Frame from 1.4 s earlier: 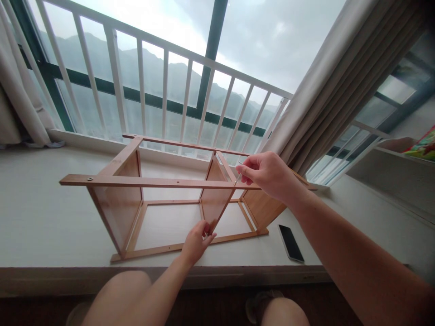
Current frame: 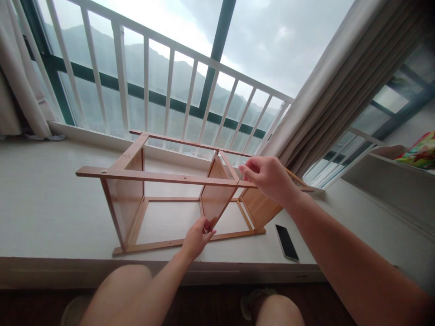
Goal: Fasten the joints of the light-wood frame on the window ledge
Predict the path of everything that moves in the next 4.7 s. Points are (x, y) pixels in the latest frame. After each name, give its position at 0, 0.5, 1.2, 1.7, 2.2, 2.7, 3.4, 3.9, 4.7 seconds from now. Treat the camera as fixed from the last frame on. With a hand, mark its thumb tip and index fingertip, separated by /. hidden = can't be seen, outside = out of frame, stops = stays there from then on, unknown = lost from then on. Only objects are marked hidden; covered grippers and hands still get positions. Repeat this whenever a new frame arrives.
right hand: (241, 168)/(248, 179) (245, 167)/(243, 171) (240, 169)/(249, 178) (244, 165)/(245, 172) (243, 171)/(242, 176) (240, 167)/(250, 178) (244, 168)/(242, 175) (241, 170)/(246, 178) (245, 165)/(244, 171)

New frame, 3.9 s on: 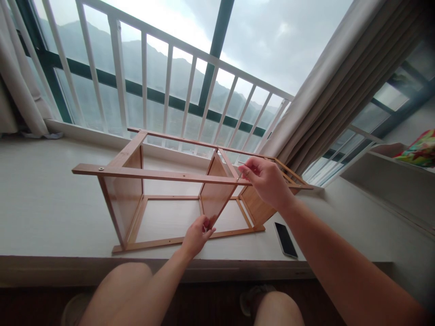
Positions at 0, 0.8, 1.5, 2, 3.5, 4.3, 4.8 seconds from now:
right hand: (240, 167)/(246, 176) (245, 162)/(244, 169) (243, 164)/(239, 167) (238, 164)/(236, 168) (247, 165)/(242, 169) (246, 171)/(241, 176) (238, 163)/(245, 176)

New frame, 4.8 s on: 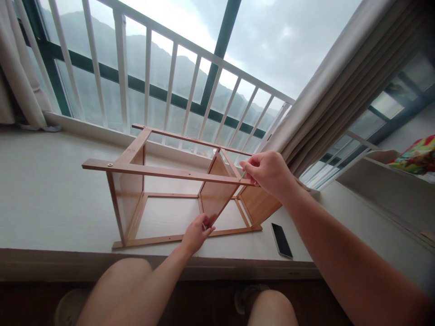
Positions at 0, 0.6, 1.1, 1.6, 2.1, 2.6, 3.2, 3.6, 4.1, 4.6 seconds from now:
right hand: (241, 164)/(247, 177) (248, 165)/(245, 173) (247, 168)/(245, 176) (245, 162)/(252, 178) (251, 167)/(247, 174) (247, 168)/(246, 176) (243, 163)/(243, 173) (246, 168)/(243, 174) stops

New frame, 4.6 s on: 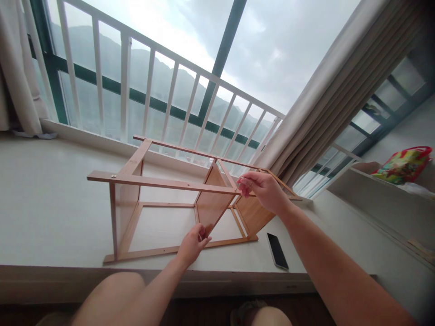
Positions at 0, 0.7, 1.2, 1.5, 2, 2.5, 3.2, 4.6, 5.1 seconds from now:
right hand: (243, 180)/(239, 186) (239, 178)/(240, 187) (242, 176)/(240, 180) (241, 179)/(239, 182) (241, 179)/(240, 186) (239, 175)/(251, 188) (240, 179)/(243, 190) (242, 176)/(246, 187) (240, 182)/(243, 190)

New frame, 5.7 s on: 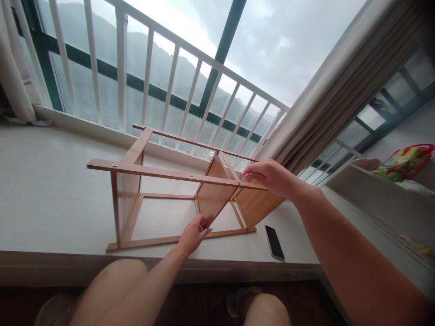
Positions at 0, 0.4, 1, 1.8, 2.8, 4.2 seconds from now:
right hand: (247, 177)/(246, 182) (240, 170)/(251, 184) (242, 167)/(247, 174) (244, 172)/(249, 181) (242, 165)/(250, 174) (241, 168)/(248, 177)

